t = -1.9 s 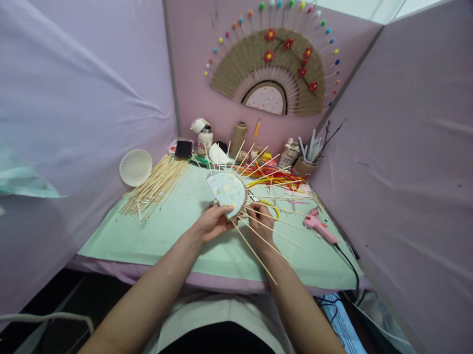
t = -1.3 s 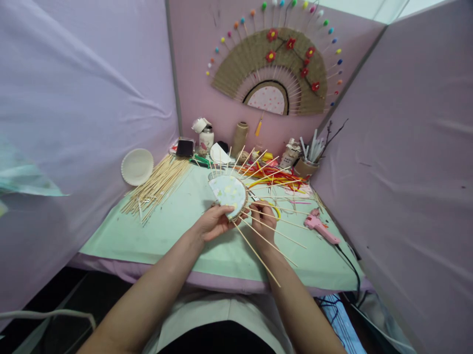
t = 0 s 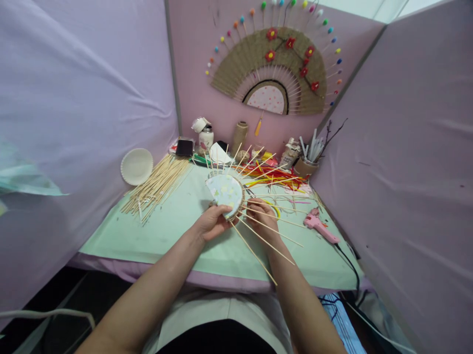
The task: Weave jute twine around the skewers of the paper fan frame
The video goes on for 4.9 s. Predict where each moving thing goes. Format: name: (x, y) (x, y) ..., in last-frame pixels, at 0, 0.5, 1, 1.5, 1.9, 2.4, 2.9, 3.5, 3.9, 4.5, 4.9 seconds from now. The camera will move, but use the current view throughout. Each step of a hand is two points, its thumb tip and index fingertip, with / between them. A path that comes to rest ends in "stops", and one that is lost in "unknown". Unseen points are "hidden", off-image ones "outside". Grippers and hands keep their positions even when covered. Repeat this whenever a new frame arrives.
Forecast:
left hand: (233, 209)/(236, 196) (234, 210)/(236, 193) (233, 208)/(234, 193) (232, 204)/(232, 190) (240, 210)/(238, 192) (243, 213)/(243, 194) (243, 216)/(245, 200) (234, 213)/(240, 205) (234, 214)/(241, 205) (236, 217)/(244, 204) (236, 213)/(240, 207)
right hand: (248, 204)/(249, 202) (249, 206)/(249, 204) (247, 212)/(242, 202) (268, 222)/(267, 219) (305, 228)/(302, 224) (253, 217)/(250, 204) (259, 217)/(264, 209) (293, 213)/(288, 215) (261, 201)/(257, 197) (253, 198)/(254, 201) (251, 196)/(252, 198)

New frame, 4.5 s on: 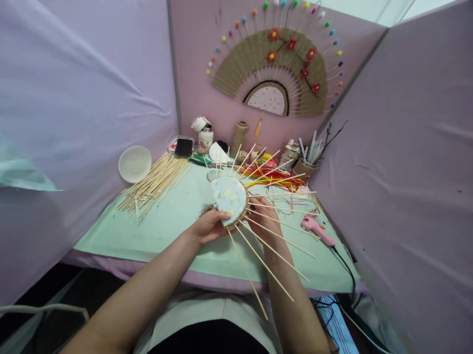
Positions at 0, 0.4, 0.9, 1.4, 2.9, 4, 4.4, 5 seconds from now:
left hand: (232, 217)/(241, 205) (232, 213)/(237, 207) (234, 215)/(239, 212) (237, 218)/(240, 212) (233, 219)/(241, 207) (229, 219)/(238, 204) (229, 216)/(237, 202) (227, 214)/(232, 201)

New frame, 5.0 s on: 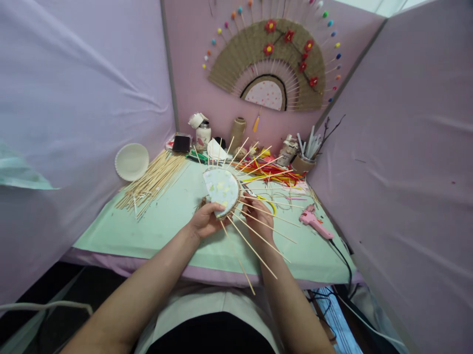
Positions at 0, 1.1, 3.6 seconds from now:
paper fan frame with skewers: (226, 190) (227, 191) (206, 183)
pink hot glue gun: (314, 222) (314, 222) (359, 219)
left hand: (225, 209)/(230, 196) (225, 209)/(231, 197) (223, 199)/(220, 180)
right hand: (249, 200)/(244, 195) (245, 206)/(244, 194) (355, 222)/(337, 219)

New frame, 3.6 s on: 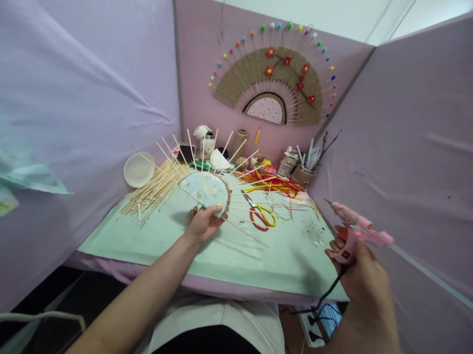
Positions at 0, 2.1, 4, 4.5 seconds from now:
paper fan frame with skewers: (208, 191) (215, 193) (210, 192) (230, 205)
pink hot glue gun: (356, 230) (261, 223) hidden hidden
left hand: (224, 207)/(221, 188) (234, 217)/(235, 196) (223, 208)/(226, 191) (223, 226)/(238, 216)
right hand: (353, 234)/(336, 230) (259, 239)/(251, 236) unknown

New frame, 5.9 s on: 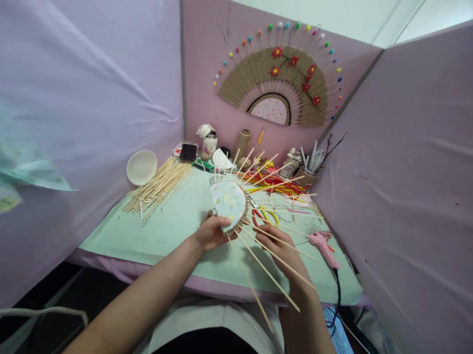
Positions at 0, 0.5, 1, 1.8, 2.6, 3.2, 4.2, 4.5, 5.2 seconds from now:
paper fan frame with skewers: (233, 203) (237, 205) (239, 205) (239, 205) (235, 204) (237, 205) (230, 198) (211, 186) (212, 183)
left hand: (232, 223)/(241, 214) (244, 229)/(247, 211) (243, 230)/(247, 214) (243, 231)/(247, 215) (244, 227)/(246, 207) (244, 229)/(248, 211) (231, 209)/(234, 205) (214, 195)/(218, 188) (212, 189)/(215, 183)
right hand: (259, 232)/(256, 231) (283, 214)/(278, 212) (260, 208)/(259, 208) (259, 208)/(260, 210) (266, 208)/(262, 207) (257, 207)/(254, 207) (293, 204)/(293, 196) (325, 209)/(326, 207) (286, 195)/(285, 200)

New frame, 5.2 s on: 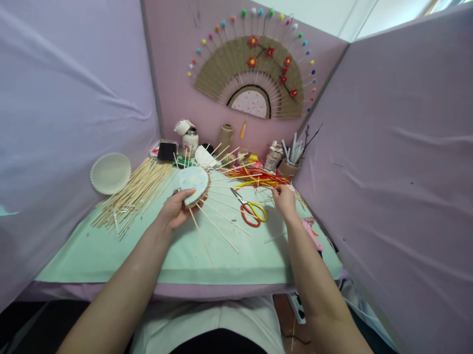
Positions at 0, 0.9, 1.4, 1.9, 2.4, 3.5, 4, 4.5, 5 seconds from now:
paper fan frame with skewers: (196, 185) (202, 202) (188, 211) stops
strand of jute twine: hidden hidden hidden hidden (254, 146) (222, 129) (224, 144) (222, 148) (187, 146)
left hand: (197, 192)/(199, 184) (202, 213)/(191, 214) (183, 218)/(175, 223) (183, 219)/(176, 225) (180, 216)/(175, 224) (205, 163)/(201, 153) (180, 135)/(178, 143) (173, 137)/(175, 142) (171, 137)/(172, 142)
right hand: (271, 189)/(271, 194) (365, 178)/(364, 188) (360, 176)/(356, 185) (248, 176)/(255, 183) (255, 143)/(255, 148) (226, 107)/(232, 115) (258, 128)/(263, 136) (266, 132)/(269, 139) (221, 148)/(220, 147)

